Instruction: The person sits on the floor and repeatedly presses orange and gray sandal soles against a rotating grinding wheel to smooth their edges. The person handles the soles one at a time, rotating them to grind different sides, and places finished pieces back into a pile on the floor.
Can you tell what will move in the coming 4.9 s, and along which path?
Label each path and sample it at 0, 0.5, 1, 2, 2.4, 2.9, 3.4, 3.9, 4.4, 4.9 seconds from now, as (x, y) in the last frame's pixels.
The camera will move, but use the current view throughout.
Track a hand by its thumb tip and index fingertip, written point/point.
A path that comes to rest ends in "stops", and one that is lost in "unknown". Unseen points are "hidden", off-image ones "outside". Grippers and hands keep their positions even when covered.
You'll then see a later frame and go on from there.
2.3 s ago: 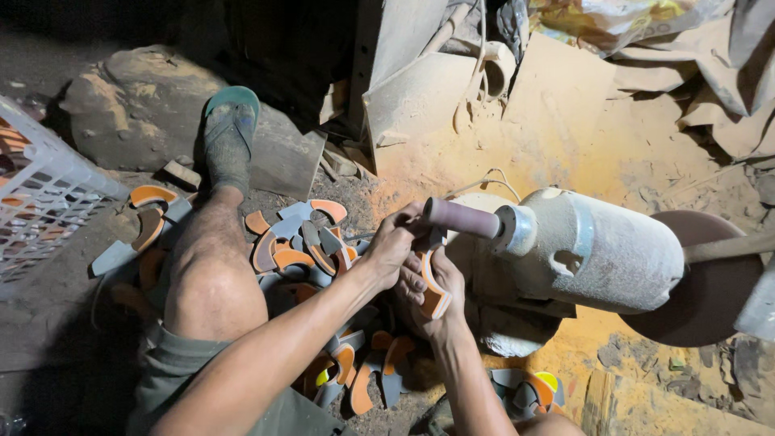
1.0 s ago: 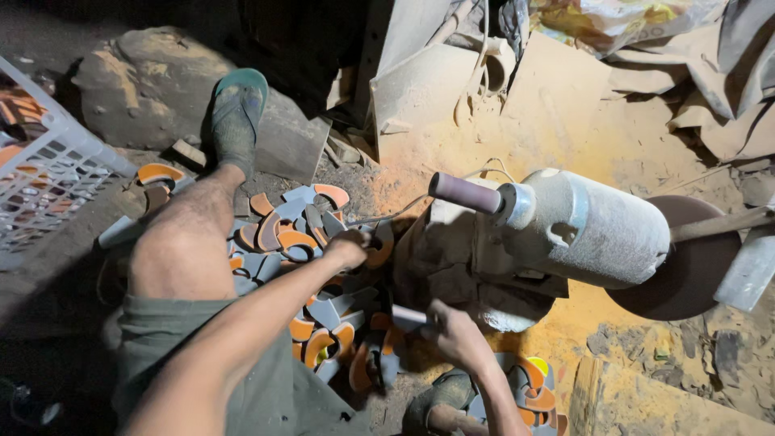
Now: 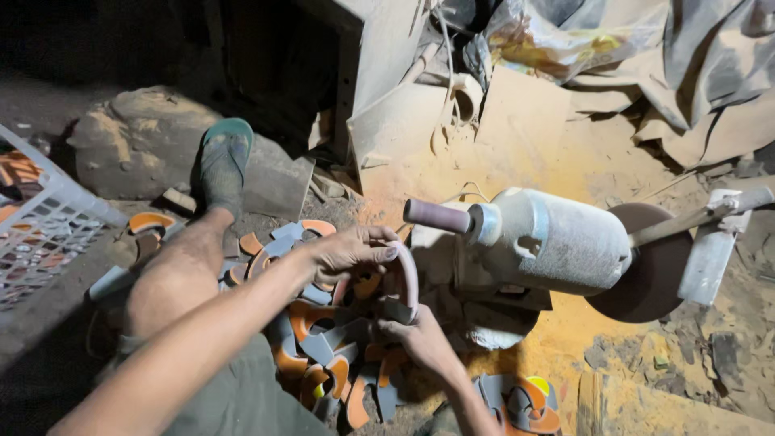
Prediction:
curved gray and reddish-orange sole piece: (409, 279) (416, 262) (413, 260) (414, 207) (413, 217) (411, 259) (412, 258) (411, 215) (413, 222) (408, 257)
left hand: (394, 254)/(401, 252) (415, 242)/(428, 257) (413, 237)/(424, 240) (404, 193)/(409, 193) (406, 197)/(412, 192) (408, 237)/(417, 239) (408, 240)/(417, 235) (401, 196)/(406, 203) (404, 200)/(407, 207) (401, 239)/(409, 242)
right hand: (380, 322)/(378, 305) (397, 297)/(393, 279) (396, 292)/(395, 280) (402, 255)/(402, 269) (396, 259)/(399, 270) (386, 290)/(386, 287) (367, 282)/(373, 272) (392, 259)/(395, 265) (385, 262)/(385, 267) (349, 282)/(354, 267)

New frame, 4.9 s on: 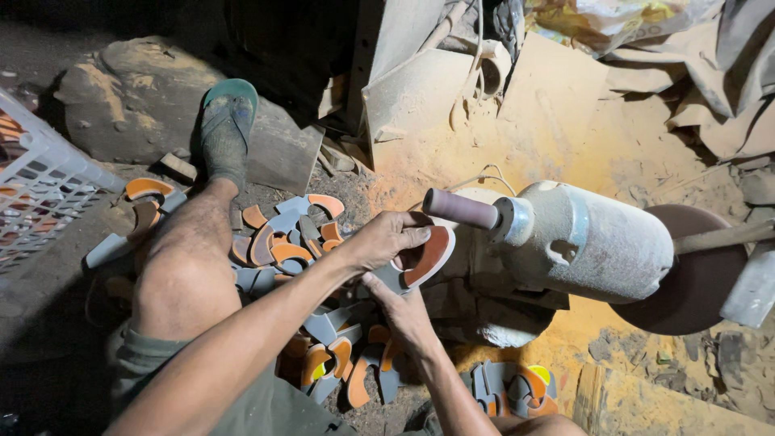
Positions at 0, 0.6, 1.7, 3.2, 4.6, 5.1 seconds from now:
curved gray and reddish-orange sole piece: (434, 254) (426, 241) (441, 256) (446, 258) (441, 261) (438, 265)
left hand: (427, 235)/(435, 237) (423, 201)/(430, 208) (431, 237)/(435, 249) (435, 222)/(448, 217) (433, 228)/(451, 230) (435, 228)/(446, 217)
right hand: (368, 279)/(373, 260) (390, 259)/(387, 257) (383, 286)/(382, 283) (461, 264)/(451, 282) (454, 276)/(442, 292) (450, 271)/(431, 285)

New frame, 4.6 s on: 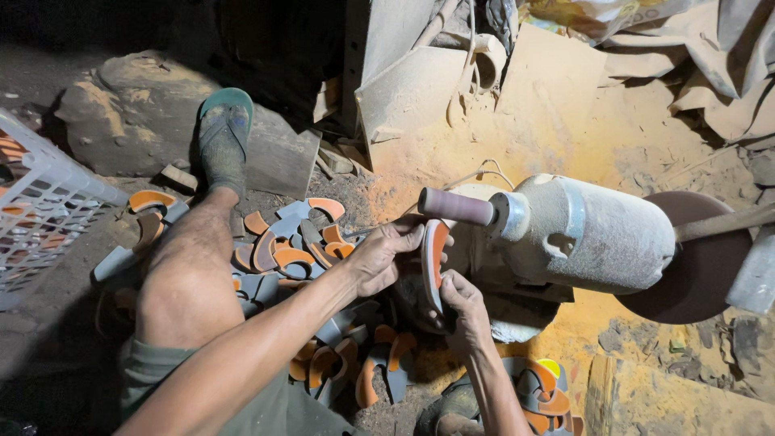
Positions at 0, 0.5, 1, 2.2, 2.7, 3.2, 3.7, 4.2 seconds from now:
curved gray and reddish-orange sole piece: (432, 262) (431, 266) (435, 230) (443, 257) (429, 270) (425, 267) (422, 264) (409, 244)
left hand: (422, 229)/(441, 230) (426, 228)/(436, 217) (429, 174)/(432, 178) (428, 239)/(434, 238) (422, 233)/(440, 244) (424, 226)/(433, 235) (421, 227)/(431, 234) (409, 208)/(419, 206)
right hand: (447, 275)/(436, 292) (443, 271)/(426, 285) (440, 243)/(428, 246) (463, 272)/(426, 280) (446, 245)/(419, 253) (435, 241)/(423, 252) (442, 237)/(422, 251) (385, 269)/(394, 285)

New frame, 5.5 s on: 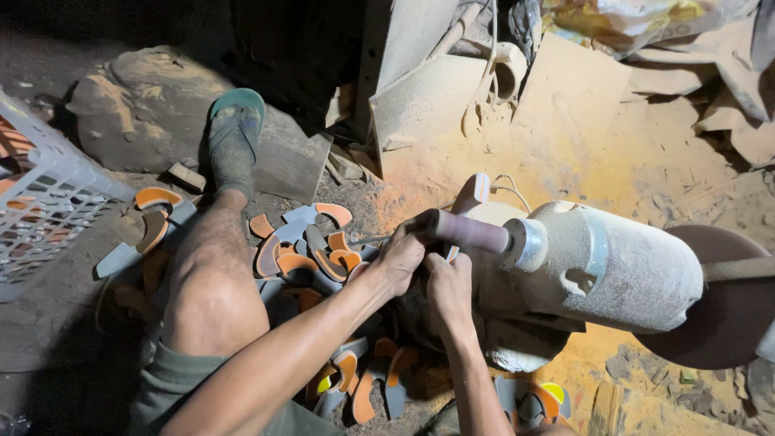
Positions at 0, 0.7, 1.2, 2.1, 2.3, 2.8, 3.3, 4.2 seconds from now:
curved gray and reddish-orange sole piece: (464, 208) (450, 238) (446, 249) (457, 236) (454, 241) (452, 249) (455, 238) (438, 264)
left hand: (441, 225)/(451, 219) (448, 225)/(453, 216) (436, 245)/(446, 235) (449, 218)/(456, 214) (440, 228)/(448, 223) (432, 245)/(442, 235) (436, 210)/(452, 213) (425, 248)/(436, 237)
right hand: (431, 256)/(431, 269) (434, 265)/(453, 277) (434, 275)/(452, 287) (443, 263)/(451, 265) (446, 270)/(451, 271) (453, 274)/(448, 268) (446, 259)/(443, 257) (450, 290)/(444, 278)

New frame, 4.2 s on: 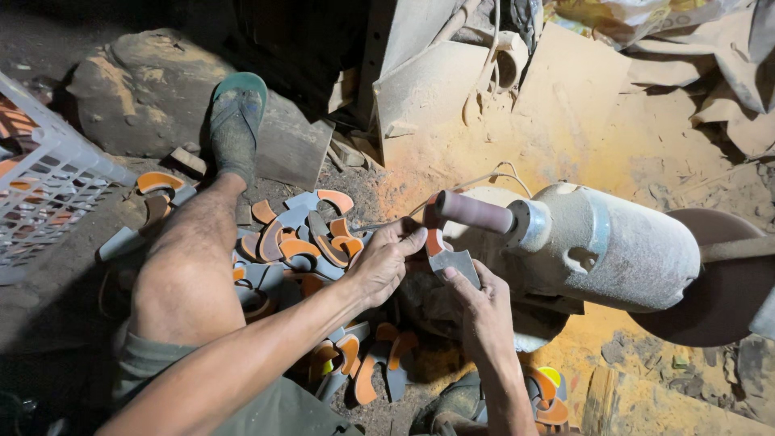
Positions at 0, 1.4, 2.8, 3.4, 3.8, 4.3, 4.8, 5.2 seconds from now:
curved gray and reddish-orange sole piece: (438, 246) (456, 218) (437, 245) (449, 221) (440, 251) (443, 227) (440, 230) (437, 243)
left hand: (426, 231)/(437, 220) (447, 201)/(450, 195) (433, 187)/(442, 196) (453, 153)/(469, 157) (447, 190)/(462, 202) (435, 161)/(447, 167) (438, 164)/(451, 173) (444, 178)/(454, 194)
right hand: (450, 271)/(444, 261) (447, 238)/(442, 237) (463, 259)/(433, 261) (456, 241)/(452, 248) (445, 266)/(429, 256) (457, 241)/(448, 247) (451, 245)/(442, 255) (439, 256)/(426, 245)

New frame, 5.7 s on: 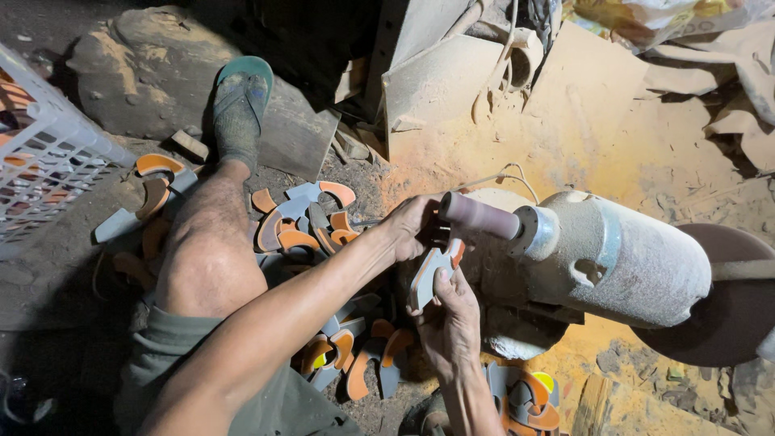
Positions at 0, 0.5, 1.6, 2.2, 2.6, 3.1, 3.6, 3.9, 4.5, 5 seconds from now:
curved gray and reddish-orange sole piece: (444, 252) (446, 252) (440, 275) (439, 254) (443, 266) (464, 201) (474, 193) (475, 191) (451, 202) (456, 195)
left hand: (454, 196)/(466, 211) (450, 202)/(465, 224) (451, 232)/(467, 250) (441, 215)/(453, 217) (444, 229)/(458, 238) (437, 216)/(449, 211) (451, 207)/(464, 194) (451, 207)/(464, 192) (444, 215)/(456, 213) (449, 211)/(456, 212)
right hand: (444, 269)/(432, 257) (445, 268)/(428, 265) (448, 271)/(423, 285) (449, 241)/(429, 254) (456, 263)/(421, 279) (426, 241)/(426, 244) (430, 236)/(427, 247) (430, 231)/(427, 245) (433, 247)/(440, 255) (441, 244)/(449, 258)

